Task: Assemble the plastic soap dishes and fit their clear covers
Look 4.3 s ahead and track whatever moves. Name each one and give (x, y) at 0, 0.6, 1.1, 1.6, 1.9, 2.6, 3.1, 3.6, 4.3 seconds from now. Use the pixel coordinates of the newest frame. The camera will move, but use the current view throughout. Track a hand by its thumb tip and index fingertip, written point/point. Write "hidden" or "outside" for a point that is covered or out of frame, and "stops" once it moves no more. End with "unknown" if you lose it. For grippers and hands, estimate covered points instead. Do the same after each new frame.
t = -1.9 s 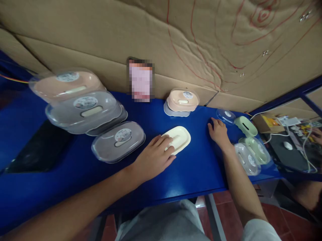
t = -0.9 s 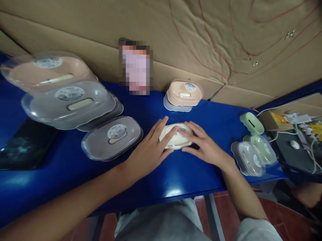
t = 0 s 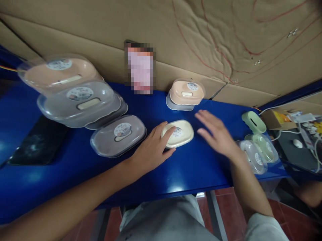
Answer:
green soap dish tray: (254, 122) (233, 119) (201, 122) (174, 133) (176, 132) (175, 135) (179, 133) (180, 130) (177, 129)
clear soap dish cover: (177, 132) (178, 119) (174, 116) (176, 117) (177, 125) (177, 133) (178, 131) (180, 127) (177, 127)
left hand: (172, 147)/(176, 129) (172, 136)/(169, 118) (164, 129)/(164, 114) (168, 135)/(170, 118) (172, 142)/(178, 128) (177, 149)/(176, 135) (178, 149)/(175, 123) (178, 146)/(176, 122) (175, 142)/(174, 121)
right hand: (199, 131)/(195, 114) (217, 119)/(220, 112) (204, 135)/(197, 125) (179, 151)/(168, 145) (184, 148)/(187, 126) (183, 147)/(177, 137) (181, 147)/(178, 135) (186, 145)/(184, 126) (185, 141)/(186, 125)

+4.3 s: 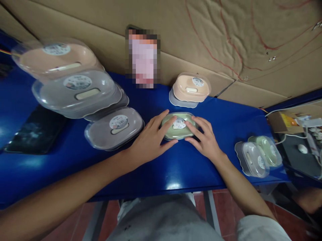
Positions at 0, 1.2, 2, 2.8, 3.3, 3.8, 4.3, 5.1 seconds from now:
green soap dish tray: (179, 127) (178, 127) (187, 117) (192, 116) (199, 114) (180, 116) (178, 122) (199, 118)
clear soap dish cover: (179, 125) (178, 125) (188, 114) (188, 115) (189, 114) (183, 108) stops
gray soap dish tray: (252, 159) (252, 159) (252, 159) (216, 127) (217, 137) (208, 134) (220, 152) (220, 152)
clear soap dish cover: (255, 159) (255, 159) (255, 159) (221, 125) (239, 112) (230, 129) stops
green soap dish tray: (268, 151) (268, 151) (268, 151) (268, 151) (268, 151) (268, 151) (211, 102) (209, 107)
clear soap dish cover: (270, 150) (270, 150) (270, 150) (270, 150) (270, 150) (270, 150) (214, 100) (222, 100)
clear soap dish cover: (194, 84) (194, 84) (194, 84) (194, 84) (194, 84) (194, 84) (194, 84) (203, 82)
left hand: (176, 140)/(176, 119) (175, 141)/(175, 115) (170, 137)/(180, 120) (177, 130)/(181, 117) (185, 127)/(187, 113) (178, 136)/(184, 130) (178, 139)/(185, 135) (191, 94)/(197, 80)
right hand: (186, 139)/(188, 123) (186, 141)/(185, 126) (217, 137)/(226, 115) (216, 139)/(219, 119) (224, 133)/(221, 127) (210, 150)/(201, 143) (215, 112)/(217, 97) (207, 115)/(202, 106)

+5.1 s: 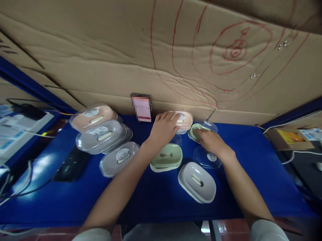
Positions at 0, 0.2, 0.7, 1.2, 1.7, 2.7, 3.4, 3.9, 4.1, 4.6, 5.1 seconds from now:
peach soap dish tray: (182, 121) (182, 122) (176, 125) (176, 124) (177, 121) (174, 123) (174, 126) (180, 126) (180, 126) (179, 126) (177, 125)
clear soap dish cover: (182, 118) (181, 118) (171, 117) stops
gray soap dish tray: hidden hidden hidden hidden hidden (175, 140) (171, 150) stops
large gray soap dish tray: (119, 159) (119, 159) (119, 159) (119, 159) (119, 159) hidden (123, 160) (126, 165) (124, 167) (128, 164) (126, 171)
large clear soap dish cover: (120, 156) (120, 156) (120, 156) (120, 156) (120, 156) hidden (123, 155) (107, 165) stops
left hand: (177, 126)/(180, 115) (178, 122)/(178, 117) (183, 137)/(186, 128) (179, 132)/(182, 127) (174, 127)/(177, 124) (148, 135)/(164, 126) (122, 167)/(122, 153) (135, 180)/(137, 167) (132, 179)/(135, 169) (134, 180)/(140, 170) (110, 147)/(95, 130)
right hand: (198, 139)/(193, 132) (199, 140)/(194, 131) (203, 131)/(197, 128) (188, 142)/(178, 135) (180, 137)/(178, 130) (181, 150)/(174, 142) (176, 127)/(174, 127) (172, 141)/(165, 139) (171, 145)/(166, 137) (183, 132)/(178, 122) (177, 130)/(170, 122)

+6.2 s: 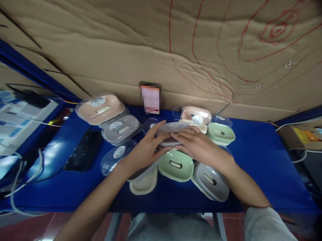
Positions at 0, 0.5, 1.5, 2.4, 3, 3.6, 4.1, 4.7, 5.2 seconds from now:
large clear soap dish cover: (117, 157) (117, 157) (138, 143) (156, 147) stops
large gray soap dish tray: (172, 132) (198, 113) (201, 119) stops
large cream soap dish base: (171, 143) (171, 132) (177, 125) (169, 116) stops
large gray soap dish tray: (121, 130) (127, 127) (128, 125) (129, 141) stops
large clear soap dish cover: (119, 127) (126, 124) (123, 121) (129, 121) stops
large peach soap dish tray: (101, 109) (101, 109) (101, 109) (104, 108) (158, 132) (156, 128) (155, 124) stops
large clear soap dish cover: (99, 104) (99, 104) (99, 104) (99, 103) (167, 127) hidden hidden hidden hidden
large gray soap dish tray: hidden hidden hidden hidden (108, 113) (108, 113) (111, 114) (158, 135) (165, 135)
large clear soap dish cover: hidden hidden hidden hidden (107, 110) (107, 110) (110, 110) (159, 129) (181, 109)
left hand: (170, 148)/(173, 135) (128, 133)/(128, 122) (135, 133)/(133, 129) (113, 118)/(91, 98) (156, 145)/(160, 126) (139, 130)/(145, 118) (118, 123)/(100, 110) (154, 151)/(148, 122) (163, 151)/(167, 134)
right hand: (174, 146)/(168, 137) (201, 125)/(189, 115) (187, 138)/(177, 136) (180, 140)/(173, 138) (179, 140)/(174, 124) (178, 142)/(172, 132) (177, 145)/(171, 137) (174, 149)/(166, 128) (188, 125)/(182, 111)

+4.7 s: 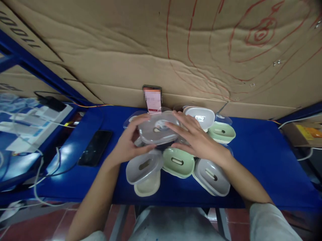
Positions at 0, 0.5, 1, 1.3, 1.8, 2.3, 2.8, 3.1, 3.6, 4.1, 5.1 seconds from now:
cream soap dish base: hidden hidden hidden hidden hidden hidden hidden (192, 179) (186, 185) hidden hidden
green soap dish tray: (178, 161) (178, 161) (178, 161) (178, 161) (178, 161) (178, 161) (184, 163) (187, 163) (184, 166) (176, 180) (186, 181)
gray soap dish tray: (212, 176) (212, 176) (212, 176) (212, 176) (211, 176) (212, 173) (216, 168) (219, 146) (218, 143) stops
cream soap dish base: hidden hidden hidden hidden hidden hidden (218, 188) (218, 188) (225, 172) stops
large gray soap dish tray: (144, 166) (144, 166) (144, 166) (144, 166) (140, 167) (139, 163) (141, 166) stops
large clear soap dish cover: (158, 144) (158, 144) (158, 144) (158, 144) (158, 144) (158, 144) (158, 144) (158, 144) (158, 144) (158, 144) (179, 170)
large gray soap dish tray: (158, 129) (166, 131) (175, 119) (202, 105) (246, 134) stops
large clear soap dish cover: (160, 126) (179, 109) (187, 108) stops
cream soap dish base: hidden hidden (169, 137) (181, 138) (181, 138) (181, 138) (181, 138) (181, 138) (181, 138) (184, 162) (254, 163)
left hand: (155, 145)/(150, 119) (164, 147)/(167, 130) (167, 148)/(161, 122) (152, 139)/(158, 127) (142, 179)/(139, 165) (141, 176)/(141, 166) (183, 174)/(185, 168) (186, 174)/(192, 171) (179, 194)/(187, 187) (172, 193)/(177, 187) (177, 178)/(183, 171)
right hand: (174, 144)/(166, 125) (186, 122)/(180, 109) (180, 133)/(171, 126) (206, 117)/(196, 106) (213, 179)/(210, 164) (233, 151)/(235, 140) (222, 184)/(217, 174) (226, 162)/(219, 153) (225, 192)/(212, 180) (193, 195)/(182, 190) (252, 178)/(252, 171)

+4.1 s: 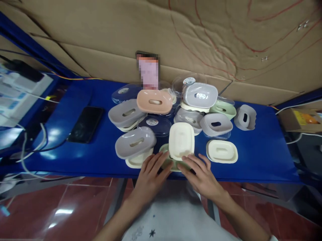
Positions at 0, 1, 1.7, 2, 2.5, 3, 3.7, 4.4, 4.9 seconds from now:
green soap dish tray: (172, 157) (183, 157) (181, 158) (180, 158) (281, 143) (274, 146) stops
gray soap dish tray: (216, 124) (216, 124) (216, 124) (216, 124) (216, 124) (216, 124) (229, 146) (173, 156) (185, 154)
clear soap dish cover: (218, 130) (218, 130) (218, 130) (218, 130) (218, 130) (218, 130) (218, 130) (216, 131) (190, 154)
cream soap dish base: (222, 151) (222, 151) (222, 151) (222, 151) (222, 151) (222, 151) (212, 160) hidden hidden
large clear soap dish cover: (154, 125) (177, 146) (180, 157) (179, 158) (287, 144) (278, 148) stops
large cream soap dish base: (138, 161) (138, 161) (138, 161) (138, 161) (138, 161) (135, 159) (128, 154) stops
cream soap dish base: (182, 140) (248, 144) stops
left hand: (168, 169)/(173, 163) (174, 154)/(180, 147) (171, 170)/(178, 164) (167, 171)/(177, 166) (147, 161)/(146, 150) (139, 162)/(138, 151) (201, 169)/(203, 166) (164, 169)/(168, 161) (174, 166)/(177, 145)
right hand: (188, 170)/(178, 166) (244, 157)/(245, 151) (194, 170)/(185, 166) (192, 170)/(184, 167) (262, 155)/(301, 150) (257, 149)/(274, 139) (230, 163)/(229, 155) (208, 147)/(207, 136) (204, 165)/(203, 153)

